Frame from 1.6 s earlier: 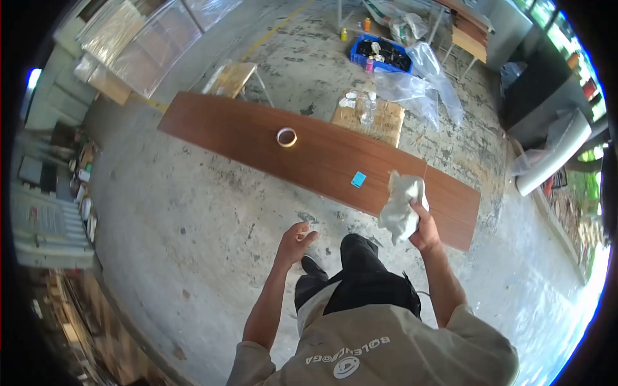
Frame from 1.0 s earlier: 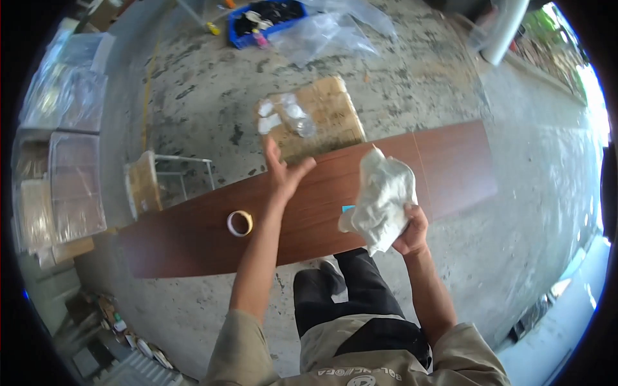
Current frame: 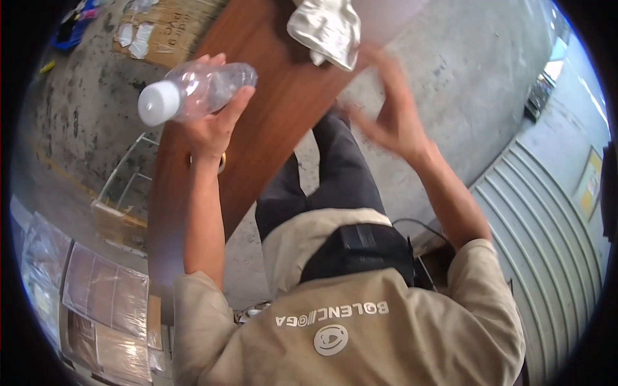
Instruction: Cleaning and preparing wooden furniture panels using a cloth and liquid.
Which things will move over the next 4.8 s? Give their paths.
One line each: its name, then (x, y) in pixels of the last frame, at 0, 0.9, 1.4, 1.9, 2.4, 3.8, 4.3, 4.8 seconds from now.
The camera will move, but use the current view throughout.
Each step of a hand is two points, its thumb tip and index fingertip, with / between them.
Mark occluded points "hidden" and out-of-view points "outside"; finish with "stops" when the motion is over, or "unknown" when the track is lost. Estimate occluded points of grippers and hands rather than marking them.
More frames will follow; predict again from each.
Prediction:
off-white cloth: (325, 29) (325, 29) outside (409, 22) outside outside (333, 3) (368, 11)
clear plastic bottle with white cap: (198, 91) (190, 128) (230, 66) (232, 86) stops
left hand: (249, 88)/(211, 56) (286, 108)/(237, 69) (272, 73)/(226, 61) (344, 120)/(300, 98) (408, 9)/(399, 0) (314, 5)/outside (359, 41)/(362, 51) (357, 70)/(330, 57)
right hand: (350, 107)/(361, 70) (408, 187)/(404, 180) (344, 40)/(350, 28) (483, 32)/(473, 18) (542, 26)/outside outside outside (421, 18)/(413, 5)

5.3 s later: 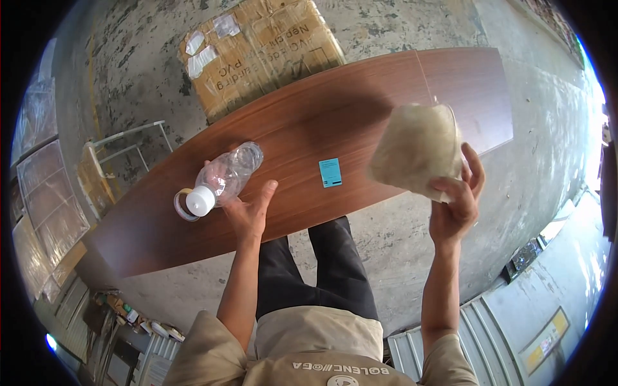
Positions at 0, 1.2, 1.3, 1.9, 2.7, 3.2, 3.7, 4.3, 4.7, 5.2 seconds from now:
off-white cloth: (417, 150) (395, 174) (395, 175) (374, 174) (441, 94) (426, 54) (431, 58) (385, 120) (424, 95) (420, 119)
clear plastic bottle with white cap: (226, 177) (369, 209) (368, 210) (345, 216) (270, 208) (216, 228) (229, 231) stops
left hand: (273, 182)/(215, 162) (342, 238)/(338, 202) (342, 238)/(335, 203) (329, 245)/(306, 219) (293, 229)/(266, 183) (253, 241)/(213, 200) (255, 226)/(231, 196) (251, 228)/(230, 196) (248, 224)/(228, 194) (248, 223)/(228, 194)
right hand: (430, 182)/(434, 183) (404, 198)/(392, 183) (403, 199)/(390, 183) (394, 197)/(373, 173) (414, 118)/(419, 103) (409, 69)/(431, 56) (399, 61)/(415, 45) (368, 148)/(385, 111) (406, 120)/(431, 96) (389, 141)/(417, 117)

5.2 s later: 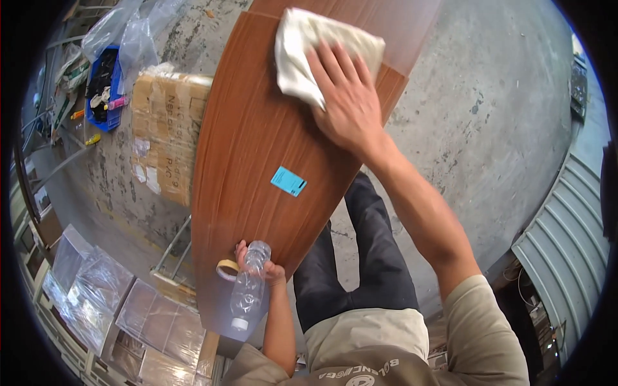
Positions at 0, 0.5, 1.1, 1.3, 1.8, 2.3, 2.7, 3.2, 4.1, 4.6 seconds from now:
off-white cloth: (323, 56) (317, 174) (256, 244) (246, 187) (311, 194) (268, 205) (252, 250) (221, 246) (197, 218) (230, 266)
clear plastic bottle with white cap: (249, 286) (249, 290) (210, 316) (211, 314) (212, 314) (212, 314) (212, 314) (212, 314) (269, 351) (269, 359)
roll of yellowish tape: (228, 270) (228, 270) (228, 270) (228, 270) (228, 270) (249, 279) (265, 323) (227, 324) (253, 345) (254, 353)
left hand: (270, 261)/(244, 247) (276, 256)/(247, 240) (219, 295)/(207, 292) (221, 291)/(209, 289) (258, 300)/(241, 294) (263, 284)/(257, 280) (277, 320)/(268, 320) (239, 308)/(220, 311) (282, 345)/(264, 342) (281, 352)/(265, 349)
right hand: (319, 104)/(316, 58) (306, 208)/(311, 177) (273, 257)/(252, 239) (258, 216)/(237, 194) (307, 223)/(300, 202) (277, 234)/(263, 211) (275, 259)/(246, 249) (244, 252)/(217, 245) (205, 224)/(192, 215) (255, 275)/(235, 271)

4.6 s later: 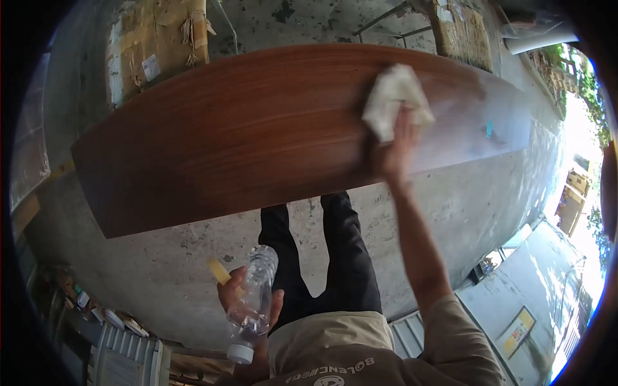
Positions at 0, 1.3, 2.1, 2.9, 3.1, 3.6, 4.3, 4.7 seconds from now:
off-white cloth: (397, 102) (429, 148) (498, 156) (454, 152) (426, 155) (169, 196) (245, 172) (115, 210)
clear plastic bottle with white cap: (251, 303) (275, 319) (423, 244) (411, 274) (403, 285) (324, 319) (243, 326) (205, 323)
roll of yellowish tape: (219, 272) (238, 278) (400, 206) (384, 244) (370, 260) (289, 292) (225, 308) (190, 306)
left hand: (283, 295)/(239, 275) (305, 319)/(249, 289) (421, 254)/(392, 217) (421, 268)/(402, 249) (416, 277)/(396, 259) (313, 303)/(318, 284) (260, 309)/(229, 308) (221, 306)/(195, 306)
right hand: (377, 139)/(394, 111) (402, 164)/(426, 148) (489, 150)/(494, 154) (438, 171)/(455, 153) (412, 199)/(419, 161) (196, 218)/(169, 213) (267, 201)/(241, 186) (132, 230)/(118, 212)

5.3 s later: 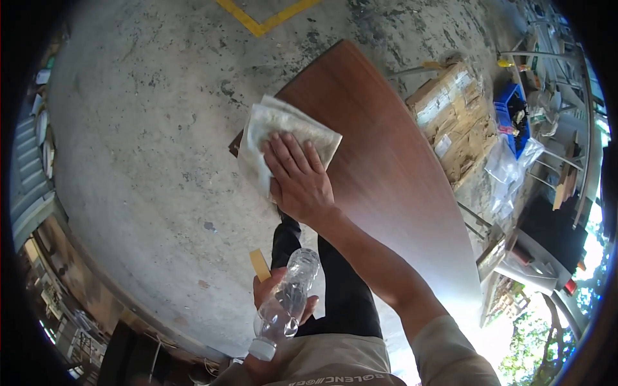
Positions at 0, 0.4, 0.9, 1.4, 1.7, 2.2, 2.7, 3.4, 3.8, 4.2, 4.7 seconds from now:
off-white cloth: (285, 143) (367, 82) (444, 209) (390, 104) (455, 227) (413, 117) (388, 107) (428, 260) (425, 260) (431, 246) (432, 242)
clear plastic bottle with white cap: (285, 303) (326, 291) (354, 295) (354, 273) (369, 255) (336, 242) (291, 176) (389, 232) (400, 249) (409, 245) (407, 245)
roll of yellowish tape: (260, 265) (302, 247) (341, 244) (348, 229) (362, 206) (322, 190) (287, 116) (393, 175) (399, 200) (410, 209) (410, 214)
left hand: (309, 292)/(285, 277) (362, 287)/(318, 262) (381, 291)/(354, 261) (380, 268)/(340, 237) (391, 253)/(357, 218) (367, 241)/(335, 203) (328, 196)/(287, 136) (389, 238)/(412, 200) (386, 253)/(411, 225) (396, 256)/(411, 232) (395, 265)/(403, 237)
right hand: (283, 164)/(284, 131) (358, 96)/(373, 71) (431, 216)/(451, 205) (363, 122)/(384, 97) (434, 234)/(452, 224) (392, 129)/(409, 112) (361, 122)/(389, 101) (427, 272)/(427, 264) (443, 289)/(435, 258) (437, 268)/(429, 242) (437, 264)/(429, 238)

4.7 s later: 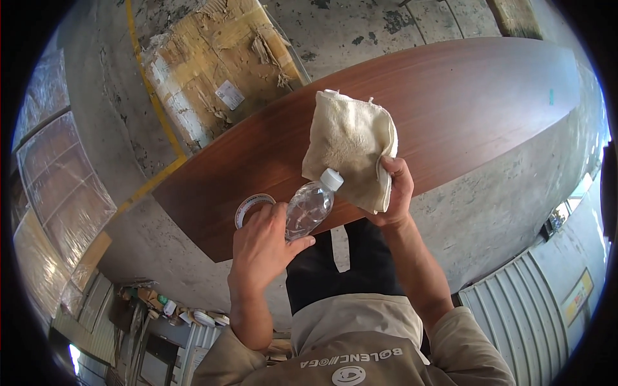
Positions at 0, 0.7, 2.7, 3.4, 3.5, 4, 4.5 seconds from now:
off-white cloth: (351, 148) (430, 94) (275, 100) (454, 121) (461, 125) (472, 173) (369, 252)
clear plastic bottle with white cap: (311, 205) (248, 222) (179, 276) (384, 189) (414, 179) (407, 180) (415, 169)
roll of yellowish tape: (255, 211) (202, 229) (139, 272) (344, 141) (375, 130) (368, 134) (302, 185)
left hand: (309, 240)/(284, 218) (282, 244)/(250, 219) (210, 261)/(175, 251) (386, 188)/(379, 149) (402, 180)/(404, 140) (395, 195)/(388, 131) (306, 216)/(307, 193)
right hand: (388, 156)/(353, 140) (448, 115)/(424, 93) (289, 131)/(273, 93) (441, 144)/(451, 121) (453, 148)/(459, 132) (486, 196)/(476, 173) (383, 278)/(376, 251)

